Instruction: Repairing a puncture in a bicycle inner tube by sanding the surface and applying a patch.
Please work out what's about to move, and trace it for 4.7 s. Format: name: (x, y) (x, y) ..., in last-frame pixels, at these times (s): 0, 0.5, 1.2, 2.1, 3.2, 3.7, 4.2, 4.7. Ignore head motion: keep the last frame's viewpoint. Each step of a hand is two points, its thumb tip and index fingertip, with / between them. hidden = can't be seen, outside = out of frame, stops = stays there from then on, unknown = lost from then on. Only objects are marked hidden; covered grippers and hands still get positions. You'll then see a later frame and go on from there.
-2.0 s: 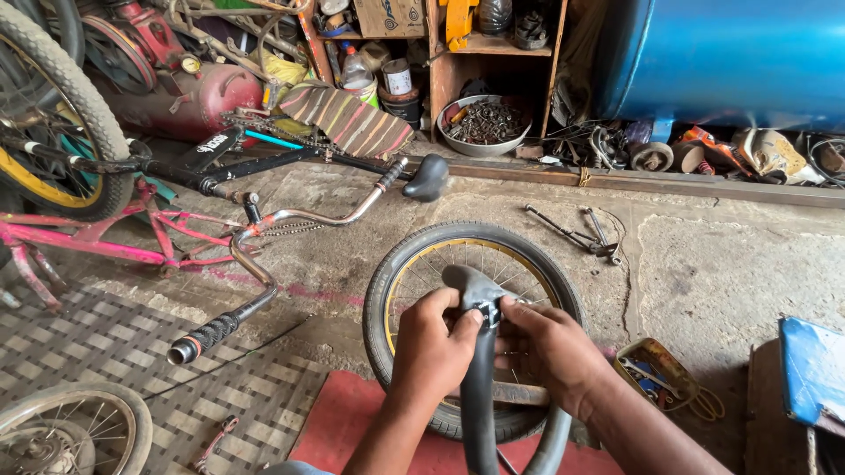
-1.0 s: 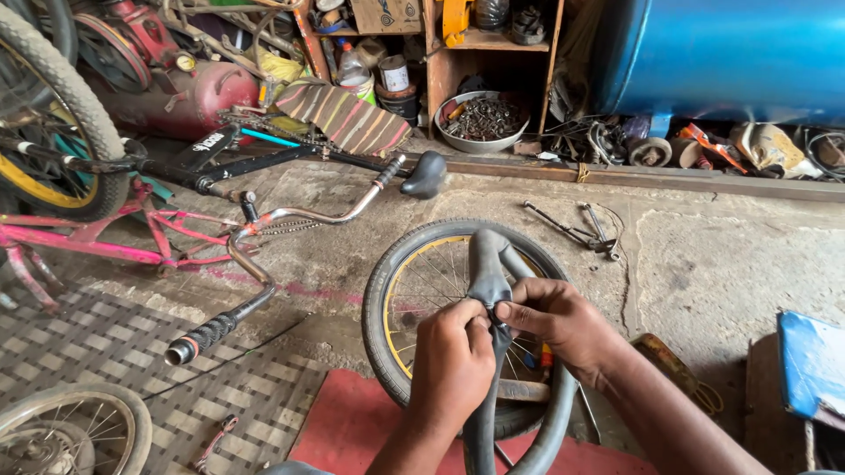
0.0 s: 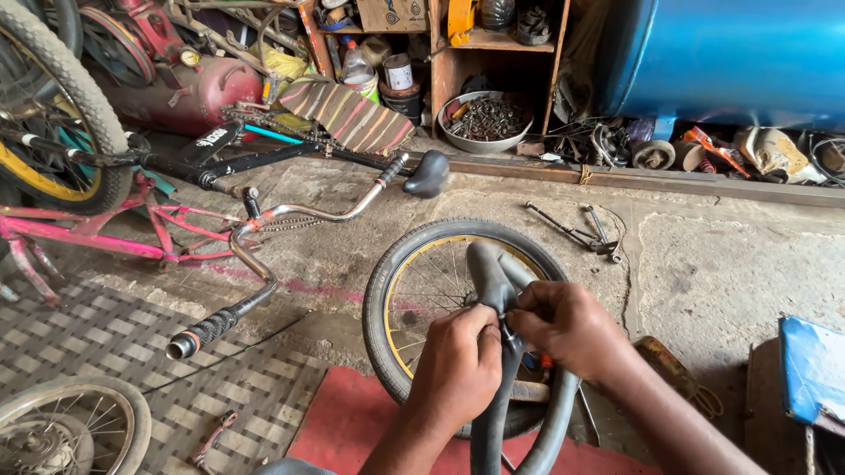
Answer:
grey rubber inner tube: (499, 389) (487, 401) (494, 386) (493, 386) (496, 382) (504, 377) (486, 368) (456, 376)
left hand: (495, 324)/(494, 332) (495, 333)/(482, 346) (487, 312)/(488, 322) (507, 303)/(499, 317) (496, 300)/(495, 321) (501, 305)/(500, 320) (478, 291)/(488, 289) (454, 279)/(469, 275)
right hand: (512, 321)/(515, 326) (509, 330)/(517, 326) (510, 320)/(518, 321) (511, 290)/(491, 299) (512, 290)/(497, 305) (530, 277)/(503, 302) (543, 268)/(519, 292) (558, 273)/(555, 275)

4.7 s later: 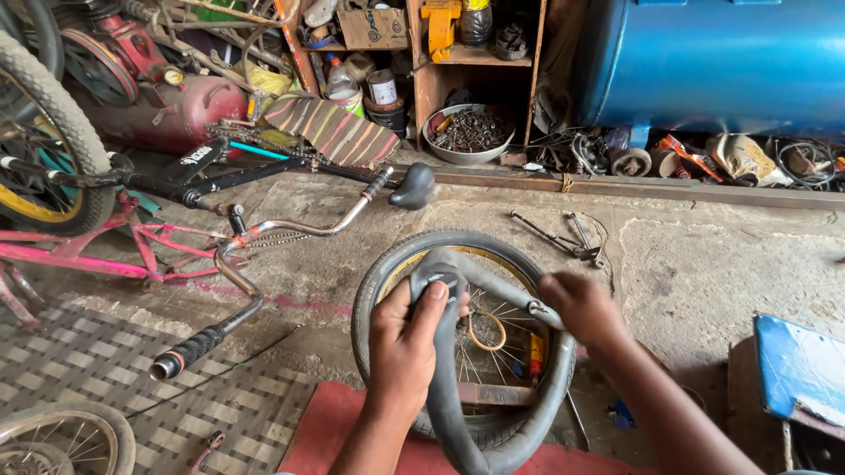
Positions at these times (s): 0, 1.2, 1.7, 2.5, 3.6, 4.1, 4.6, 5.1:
grey rubber inner tube: (444, 383) (490, 387) (492, 377) (458, 374) (497, 391) (529, 406) (572, 377) (476, 383)
flat wooden sanding block: (491, 395) (491, 395) (491, 395) (497, 391) (568, 338) (473, 433) outside (496, 432)
left hand: (439, 288)/(454, 283) (478, 315)/(473, 322) (475, 307)/(473, 319) (466, 300)/(439, 279) (523, 322)/(495, 277) (484, 284)/(437, 264) (472, 368)/(459, 356) (423, 313)/(449, 322)
right hand: (542, 279)/(540, 280) (492, 293)/(477, 312) (488, 295)/(487, 316) (505, 406)/(512, 371) (545, 327)/(539, 297) (497, 328)/(502, 286) (520, 321)/(522, 299) (471, 423)/(483, 341)

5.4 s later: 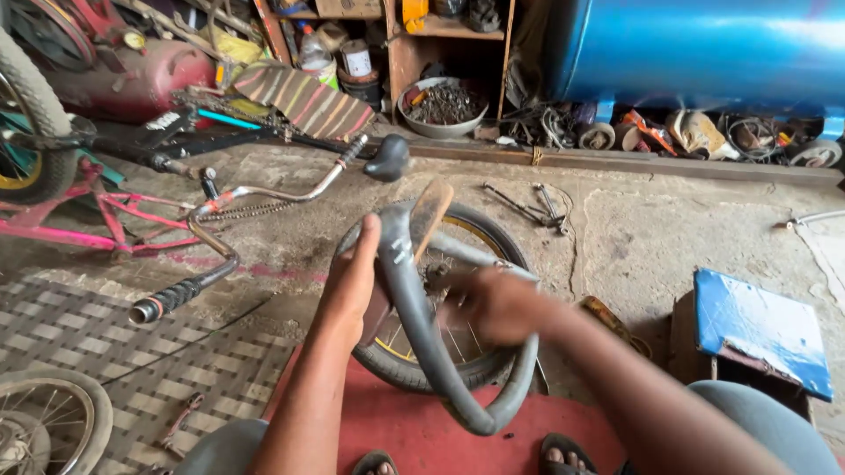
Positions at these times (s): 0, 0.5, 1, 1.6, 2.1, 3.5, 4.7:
grey rubber inner tube: (416, 323) (386, 208) (390, 208) (418, 209) (418, 215) (427, 237) (435, 249)
flat wooden sanding block: (420, 237) (367, 81) (399, 121) (434, 121) (436, 127) (427, 154) (436, 167)
left hand: (372, 226)/(394, 238) (326, 102)/(343, 113) (371, 135)/(371, 150) (411, 133)/(398, 145) (416, 139)/(401, 149) (404, 167)/(394, 193) (414, 179)/(404, 191)
right hand: (446, 306)/(444, 273) (522, 297)/(526, 298) (488, 319)/(487, 307) (470, 399)/(471, 397) (505, 356)/(520, 346) (590, 271)/(592, 273) (502, 155)/(488, 162)

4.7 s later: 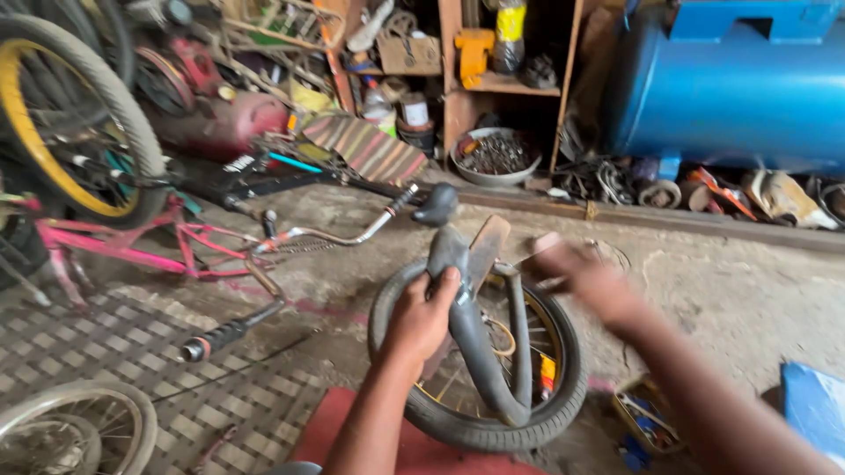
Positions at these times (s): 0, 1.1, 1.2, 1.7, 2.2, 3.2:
grey rubber inner tube: (473, 343) (415, 332) (436, 312) (448, 273) (464, 231) (444, 280)
flat wooden sanding block: (481, 261) (528, 296) (559, 255) (563, 157) (644, 93) (548, 198)
left hand: (457, 270)/(448, 275) (392, 342)/(414, 353) (413, 359)/(420, 354) (411, 376)/(445, 372) (433, 347)/(435, 305) (446, 229)/(468, 250)
right hand: (553, 249)/(539, 251) (515, 262)/(505, 267) (540, 220)/(536, 222) (512, 159)/(524, 118) (558, 102)/(600, 41) (508, 170)/(510, 150)

